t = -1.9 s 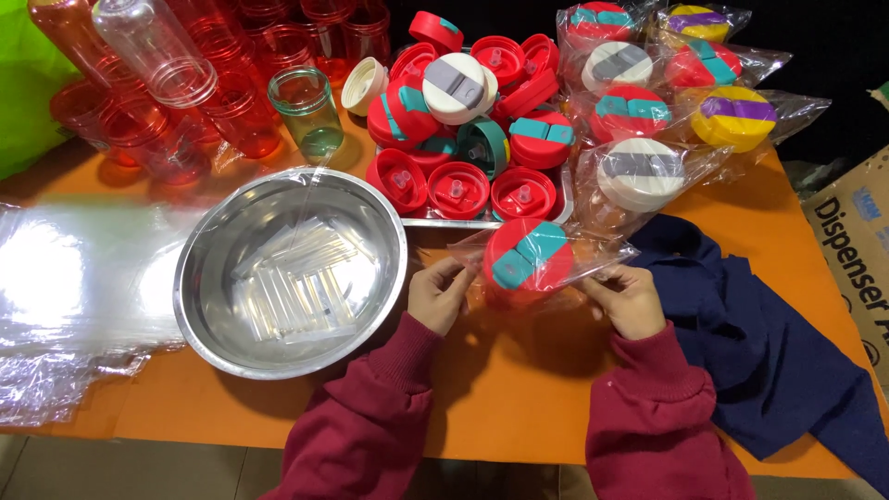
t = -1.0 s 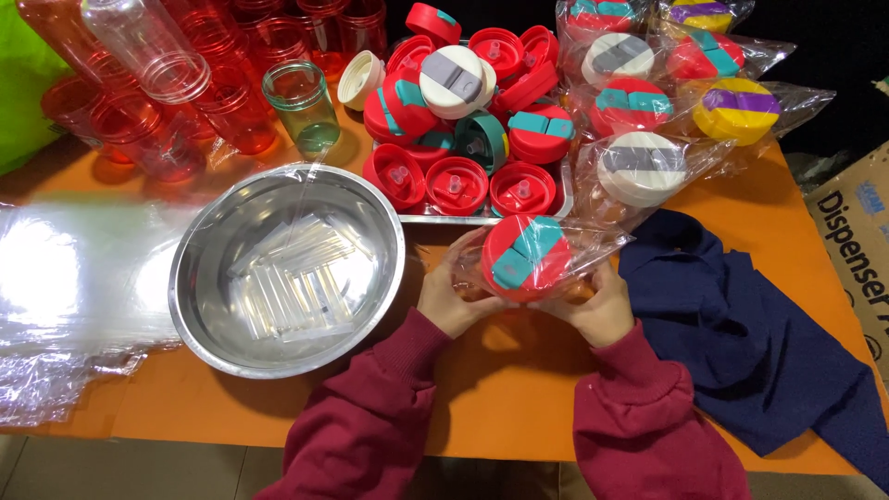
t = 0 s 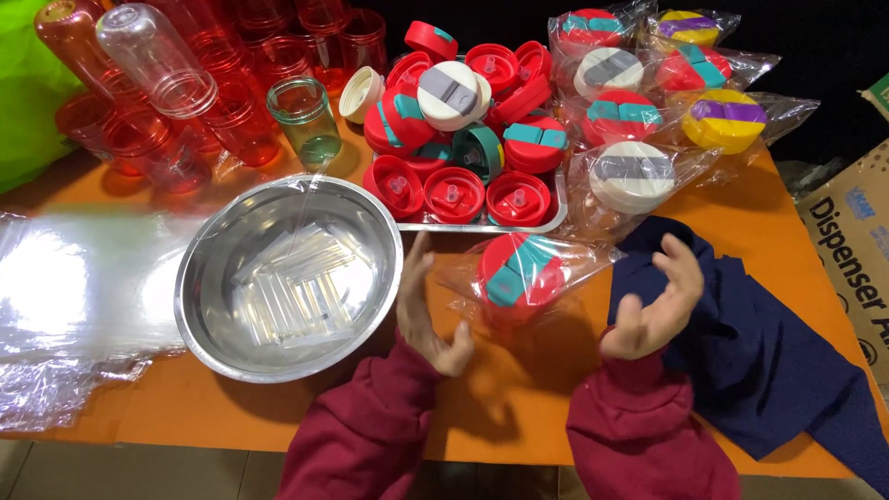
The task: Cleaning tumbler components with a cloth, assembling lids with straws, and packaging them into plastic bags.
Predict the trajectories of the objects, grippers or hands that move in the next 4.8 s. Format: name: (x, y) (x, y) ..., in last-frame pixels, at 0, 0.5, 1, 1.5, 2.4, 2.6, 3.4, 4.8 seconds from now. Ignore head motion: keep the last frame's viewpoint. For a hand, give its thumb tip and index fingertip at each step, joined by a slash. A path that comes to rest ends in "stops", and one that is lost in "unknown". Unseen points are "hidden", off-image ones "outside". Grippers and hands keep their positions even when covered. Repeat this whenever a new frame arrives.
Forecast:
red tumbler with red and teal lid in clear plastic bag: (520, 281) (520, 283) (521, 289) (521, 288) (523, 289) (525, 287) (525, 286) (503, 299)
left hand: (469, 325)/(433, 254) (520, 318)/(520, 269) (507, 326)/(509, 279) (441, 275)/(445, 260) (436, 273)/(440, 262) (435, 270)/(446, 270) (450, 277)/(456, 271) (493, 320)/(476, 286)
right hand: (626, 299)/(657, 260) (544, 304)/(536, 268) (583, 288)/(558, 274) (590, 265)/(581, 259) (597, 285)/(609, 243) (608, 281)/(619, 248) (598, 285)/(598, 251) (560, 292)/(551, 294)

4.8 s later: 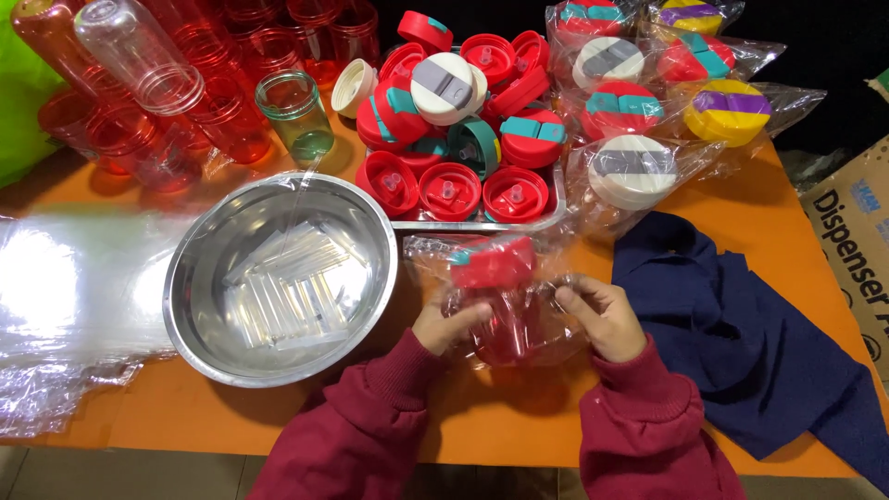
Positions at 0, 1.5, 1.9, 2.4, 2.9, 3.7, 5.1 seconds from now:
red tumbler with red and teal lid in clear plastic bag: (500, 297) (516, 303) (574, 260) (578, 259) (577, 269) (551, 283) (525, 284)
left hand: (490, 319)/(473, 284) (509, 319)/(491, 291) (496, 301)/(490, 282) (475, 282)/(473, 284) (463, 281)/(463, 278) (437, 268)/(445, 267) (450, 279)/(452, 277)
right hand: (557, 290)/(548, 292) (521, 337)/(513, 302) (579, 288)/(571, 257) (585, 286)/(581, 255) (580, 307)/(585, 262) (541, 333)/(549, 282) (591, 293)/(590, 287)

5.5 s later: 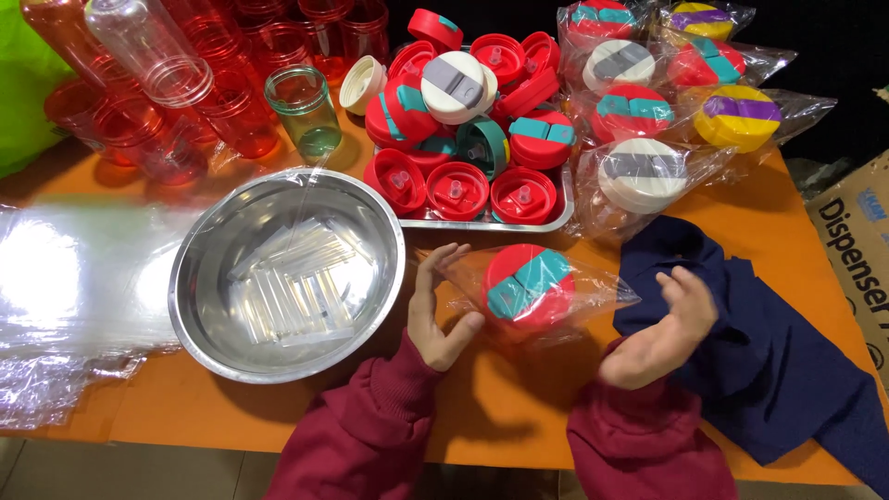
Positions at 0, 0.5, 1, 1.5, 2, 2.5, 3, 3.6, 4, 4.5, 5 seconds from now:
red tumbler with red and teal lid in clear plastic bag: (529, 294) (524, 285) (524, 294) (526, 298) (525, 296) (528, 294) (526, 291) (592, 273) (885, 162) (788, 159) (743, 191)
left hand: (481, 317)/(452, 247) (511, 326)/(469, 256) (509, 356)/(508, 309) (508, 328)/(492, 292) (521, 349)/(452, 244) (518, 349)/(496, 284) (517, 340)/(501, 285) (566, 326)/(519, 239) (809, 229)/(784, 148) (744, 206)/(729, 170) (707, 234)/(691, 187)
right hand: (642, 343)/(679, 285) (562, 304)/(570, 274) (563, 314)/(566, 294) (573, 314)/(574, 304) (565, 320)/(641, 240) (539, 332)/(548, 293) (539, 327)/(541, 321) (600, 314)/(618, 306) (854, 229)/(869, 229) (783, 210)/(797, 199) (730, 238)/(739, 231)

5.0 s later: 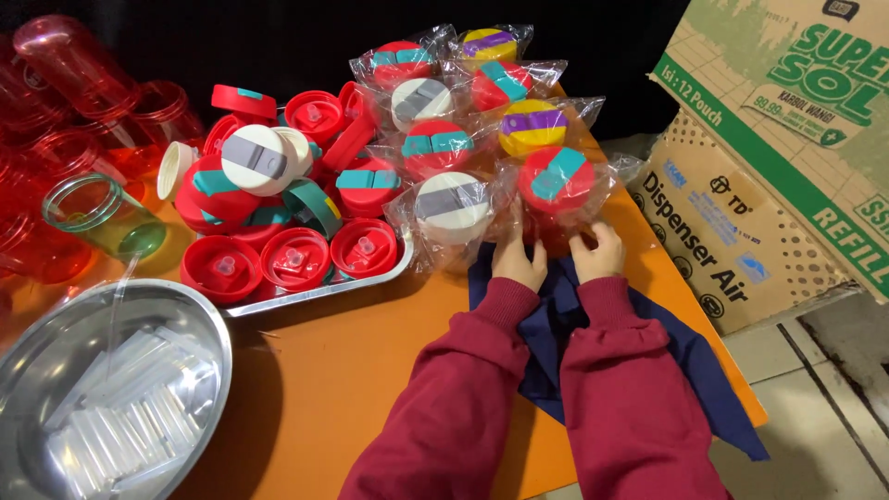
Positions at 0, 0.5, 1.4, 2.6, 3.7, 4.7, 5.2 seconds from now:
red tumbler with red and teal lid in clear plastic bag: (558, 192) (572, 189) (571, 190) (564, 187) (518, 202) stops
green transparent tumbler: (107, 218) (107, 218) (107, 218) (107, 218) (107, 218) (156, 185) (181, 230)
left hand: (543, 238)/(517, 197) (555, 263)/(529, 207) (553, 274)/(514, 235) (481, 263)/(486, 238) (274, 290)/(229, 248) (180, 191)/(170, 182) (220, 265)/(199, 239)
right hand: (572, 232)/(578, 224) (565, 236)/(597, 214) (551, 230)/(598, 212) (537, 249)/(563, 230) (258, 288)/(241, 243) (236, 231)/(218, 177) (222, 281)/(200, 163)

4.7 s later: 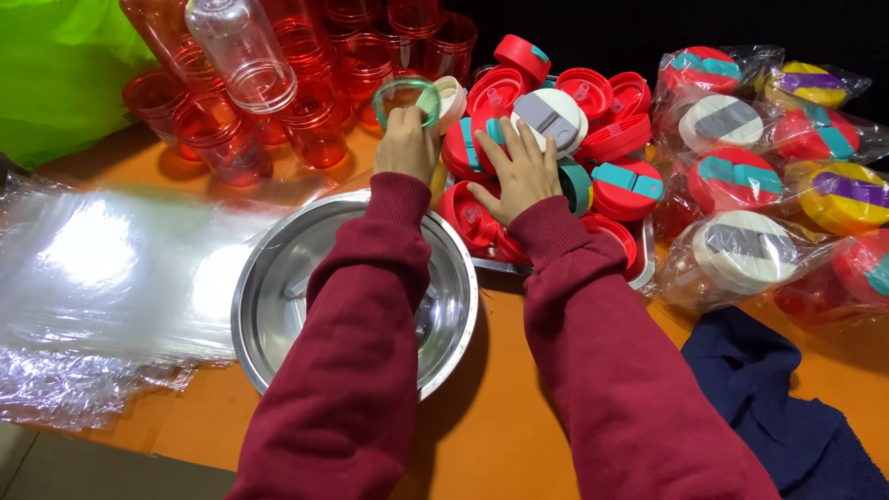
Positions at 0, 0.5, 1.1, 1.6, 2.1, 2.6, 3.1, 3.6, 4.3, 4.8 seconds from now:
green transparent tumbler: (408, 118) (497, 179) (596, 313) (547, 303) (530, 288) (544, 303) (549, 319) (547, 312) (574, 344) (569, 338)
navy blue cloth: (778, 414) (778, 414) (778, 414) (804, 451) (714, 390) (712, 358) (768, 416) (751, 413) (674, 385) (724, 331)
left hand: (424, 131)/(422, 120) (508, 220)/(515, 194) (624, 357)/(585, 262) (530, 274)/(547, 265) (492, 258)/(527, 248) (510, 263)/(541, 262) (515, 264)/(558, 273) (535, 273)/(561, 283) (570, 303)/(593, 321) (556, 297)/(588, 312)
right hand: (469, 185)/(476, 132) (493, 234)/(532, 123) (562, 347)/(606, 265) (668, 335)/(690, 334) (732, 308)/(725, 283) (709, 295)/(694, 268) (627, 348)/(579, 284) (545, 350)/(555, 356) (681, 456)/(679, 345) (832, 279)/(811, 279)

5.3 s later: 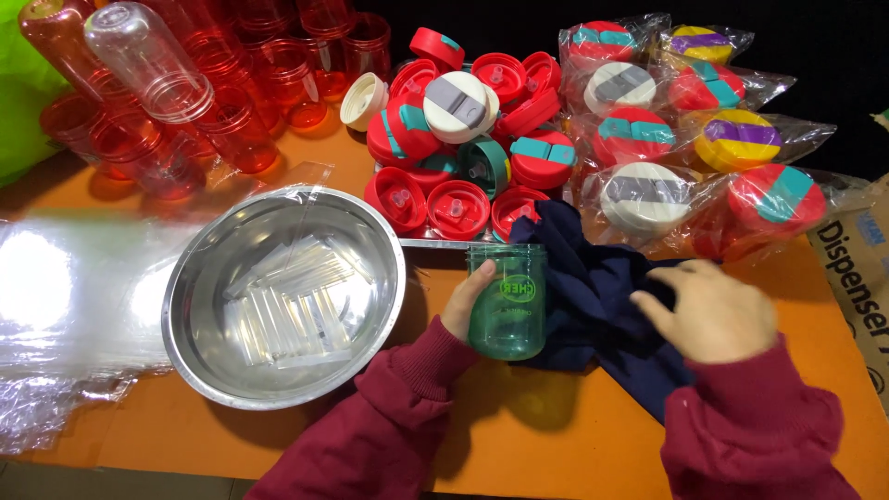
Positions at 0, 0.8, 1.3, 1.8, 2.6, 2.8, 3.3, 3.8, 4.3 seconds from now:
green transparent tumbler: (507, 301) (529, 325) (472, 273) (481, 270) (490, 261) (511, 319) (493, 264) (469, 280) (500, 305)
navy blue cloth: (618, 306) (614, 285) (617, 317) (617, 315) (617, 313) (627, 310) (613, 322) (620, 322) (627, 317)
left hand: (493, 263)/(528, 267) (537, 288)/(547, 297) (459, 251)/(466, 239) (460, 250)/(478, 243) (476, 292)/(467, 257) (499, 272)/(514, 266) (465, 250)/(493, 243) (433, 235)/(478, 230) (476, 254)/(484, 237)
right hand: (634, 297)/(652, 275) (654, 244)/(642, 220) (486, 367)/(464, 309) (466, 408)/(457, 321) (474, 408)/(458, 322) (542, 363)/(521, 262) (487, 398)/(468, 313) (482, 416)/(503, 295) (468, 358)/(506, 276)

